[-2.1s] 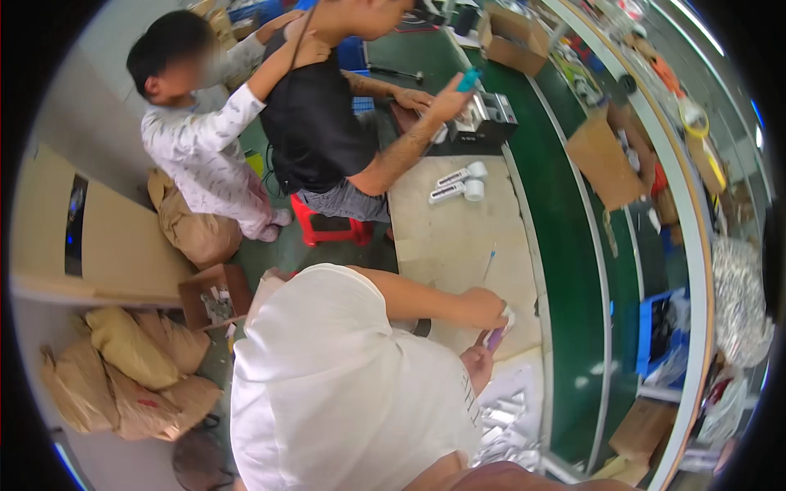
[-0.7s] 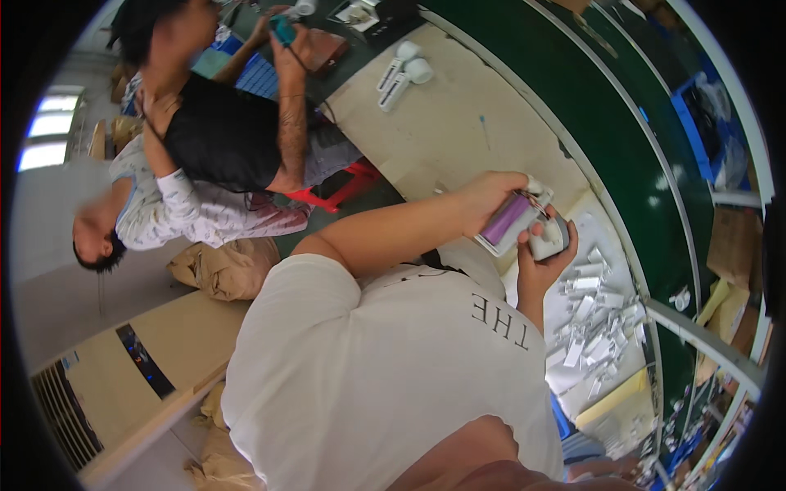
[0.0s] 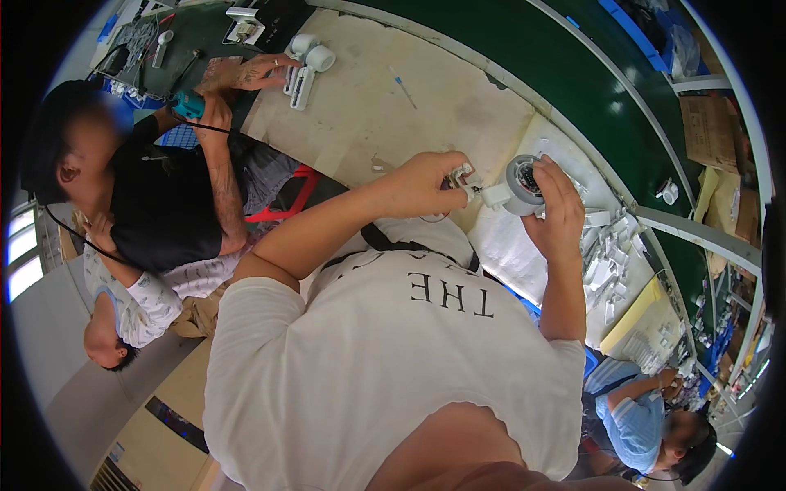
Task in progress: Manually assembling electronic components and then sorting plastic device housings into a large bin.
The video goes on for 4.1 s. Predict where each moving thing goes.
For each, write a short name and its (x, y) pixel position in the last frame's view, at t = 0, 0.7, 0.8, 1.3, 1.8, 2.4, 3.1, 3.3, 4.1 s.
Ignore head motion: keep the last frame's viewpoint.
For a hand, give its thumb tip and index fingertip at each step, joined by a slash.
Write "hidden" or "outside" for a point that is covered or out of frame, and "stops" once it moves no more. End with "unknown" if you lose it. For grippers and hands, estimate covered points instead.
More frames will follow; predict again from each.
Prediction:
white handheld fan with purple battery: (494, 190) (459, 192) (459, 196) (450, 203) (451, 204) (453, 202) (451, 197) (447, 192) (479, 191)
left hand: (461, 198)/(466, 184) (459, 198)/(474, 170) (457, 200)/(471, 167) (454, 194)/(474, 168) (454, 180)/(474, 173) (453, 170)/(476, 174) (446, 165)/(468, 169) (442, 162)/(472, 168) (451, 180)/(474, 166)
right hand: (529, 196)/(535, 171) (480, 209)/(486, 182) (478, 208)/(481, 190) (491, 194)/(483, 188) (487, 189)/(478, 188) (490, 187)/(482, 187) (519, 180)/(509, 178) (501, 190)/(501, 165) (508, 195)/(527, 188)

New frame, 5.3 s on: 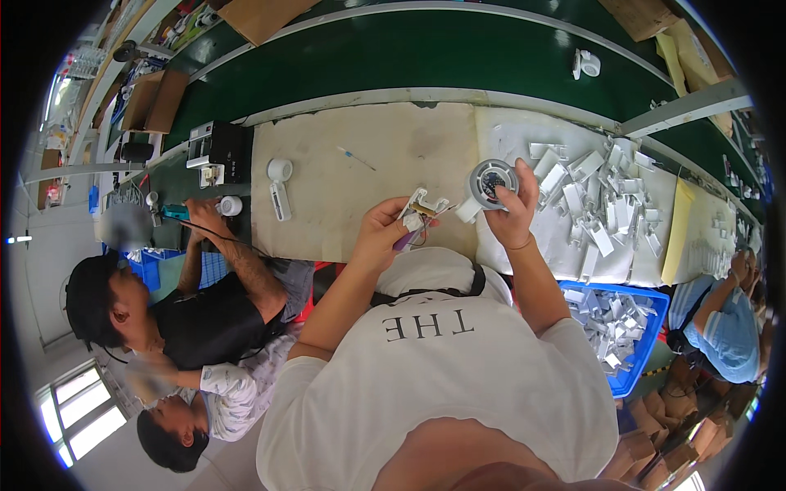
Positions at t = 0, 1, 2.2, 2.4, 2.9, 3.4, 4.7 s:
white handheld fan with purple battery: (461, 205) (453, 202) (427, 201) (428, 200) (441, 206) (450, 207) (455, 209)
left hand: (413, 218)/(421, 200) (408, 214)/(418, 200) (393, 202)/(405, 177) (394, 203)/(407, 179) (400, 204)/(412, 183) (410, 211)/(425, 204) (433, 226)/(433, 215)
right hand: (481, 190)/(496, 187) (484, 189)/(510, 168) (456, 210)/(457, 168) (453, 211)/(457, 168) (481, 192)/(488, 165) (483, 195)/(498, 170) (494, 196)/(481, 191)

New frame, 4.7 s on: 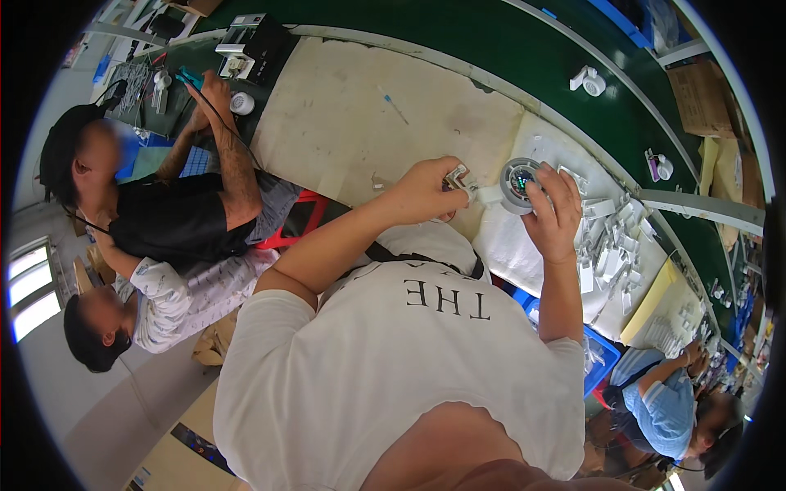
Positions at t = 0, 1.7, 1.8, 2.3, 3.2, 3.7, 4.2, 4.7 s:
white handheld fan with purple battery: (491, 190) (488, 196) (482, 195) (492, 197) (462, 169) (455, 139) (456, 124) (441, 98)
white plastic handle cover: hidden hidden hidden hidden hidden (552, 212) (469, 147) (463, 134)
left hand: (464, 197)/(465, 187) (451, 202)/(460, 199) (448, 186)/(458, 186) (457, 202)/(461, 191) (456, 166)/(463, 175) (446, 139)/(458, 139) (442, 133)/(451, 121) (441, 111)/(446, 95)
right hand: (528, 195)/(527, 185) (506, 216)/(509, 170) (518, 216)/(520, 186) (527, 206)/(525, 191) (559, 209)/(553, 186) (554, 195)/(558, 183) (459, 157)/(482, 114) (474, 149)/(491, 127)

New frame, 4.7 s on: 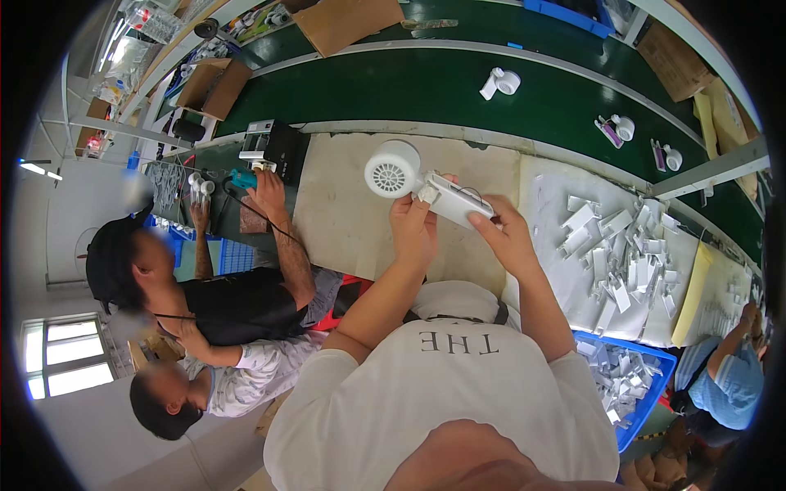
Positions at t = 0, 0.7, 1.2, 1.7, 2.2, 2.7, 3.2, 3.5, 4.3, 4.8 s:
white handheld fan with purple battery: (425, 187) (372, 180) (343, 194) (274, 205) stops
white handheld fan with purple battery: (499, 82) (499, 82) (478, 79) (447, 187) (466, 239) (483, 248) (509, 250) (475, 211) (444, 202) (436, 195)
left hand: (433, 193)/(435, 176) (375, 192)/(369, 185) (350, 204)/(340, 193) (443, 185)/(467, 192) (467, 235)/(474, 228) (476, 254)/(470, 241) (480, 268)/(478, 264) (464, 203)/(480, 214) (445, 204)/(455, 193) (440, 199)/(439, 180)
right hand: (472, 216)/(482, 191) (478, 169)/(486, 151) (496, 106)/(499, 82) (500, 197)/(485, 164) (526, 218)/(512, 203) (523, 253)/(509, 216) (515, 248)/(497, 226) (593, 221)/(577, 204) (477, 239)/(482, 197) (478, 224)/(485, 194)

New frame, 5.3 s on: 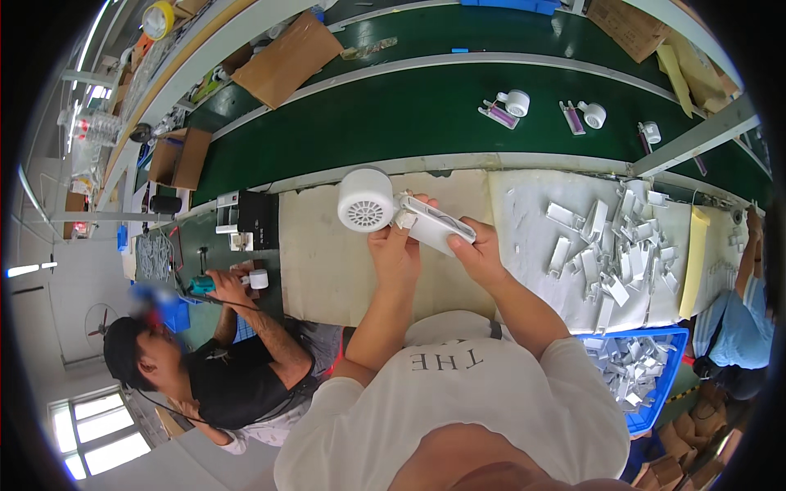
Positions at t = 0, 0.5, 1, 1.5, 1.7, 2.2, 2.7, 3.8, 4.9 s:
white handheld fan with purple battery: (400, 211) (380, 196) (382, 200) (318, 242) (312, 239) stops
white handheld fan with purple battery: (505, 108) (505, 108) (505, 108) (505, 108) (468, 80) (372, 192) (350, 389) (463, 348) (399, 273)
white plastic handle cover: (434, 230) (412, 208) (414, 213) hidden hidden hidden hidden hidden hidden
left hand: (405, 221)/(400, 198) (380, 199)/(380, 180) (386, 199)/(385, 184) (324, 246)/(314, 242) (319, 240)/(300, 232) (413, 201)/(427, 195) (418, 255)/(441, 252) (446, 329)/(443, 311) (409, 252)/(417, 239)
right hand: (446, 241)/(454, 245) (431, 212)/(437, 207) (435, 218)/(448, 221) (485, 138)/(494, 130) (477, 131)/(491, 119) (438, 225)/(449, 192) (468, 300)/(462, 242) (485, 318)/(460, 285) (497, 252)/(493, 223)

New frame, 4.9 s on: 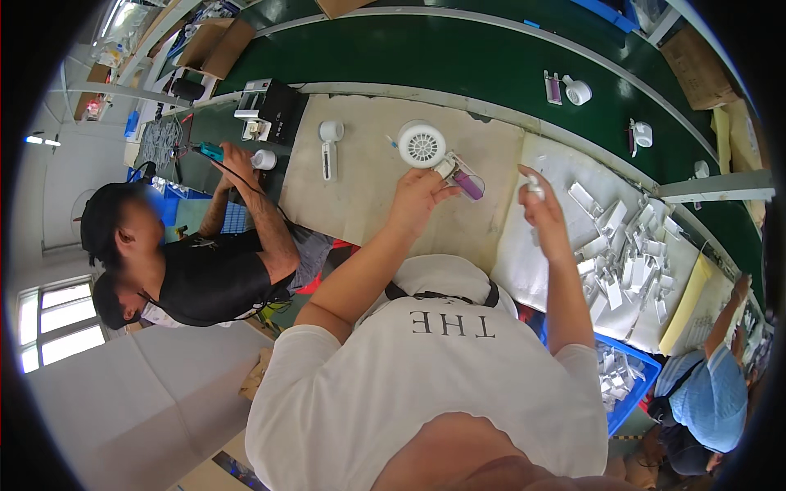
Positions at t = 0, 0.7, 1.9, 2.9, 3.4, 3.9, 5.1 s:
white handheld fan with purple battery: (440, 161) (429, 156) (359, 129) (349, 147) stops
white handheld fan with purple battery: (566, 88) (566, 88) (542, 88) (453, 209) (484, 220) (498, 221) (429, 173)
white plastic handle cover: (536, 203) (447, 171) hidden hidden hidden hidden hidden
left hand: (440, 167)/(450, 159) (438, 170)/(437, 155) (360, 157)/(349, 147) (441, 158)/(462, 168) (459, 206)/(469, 201) (471, 236)/(474, 217) (426, 176)/(440, 168)
right hand: (523, 200)/(526, 173) (447, 185)/(460, 143) (519, 99)/(538, 88) (477, 235)/(484, 175) (516, 230)/(520, 210) (518, 242)/(513, 204) (551, 230)/(543, 218)

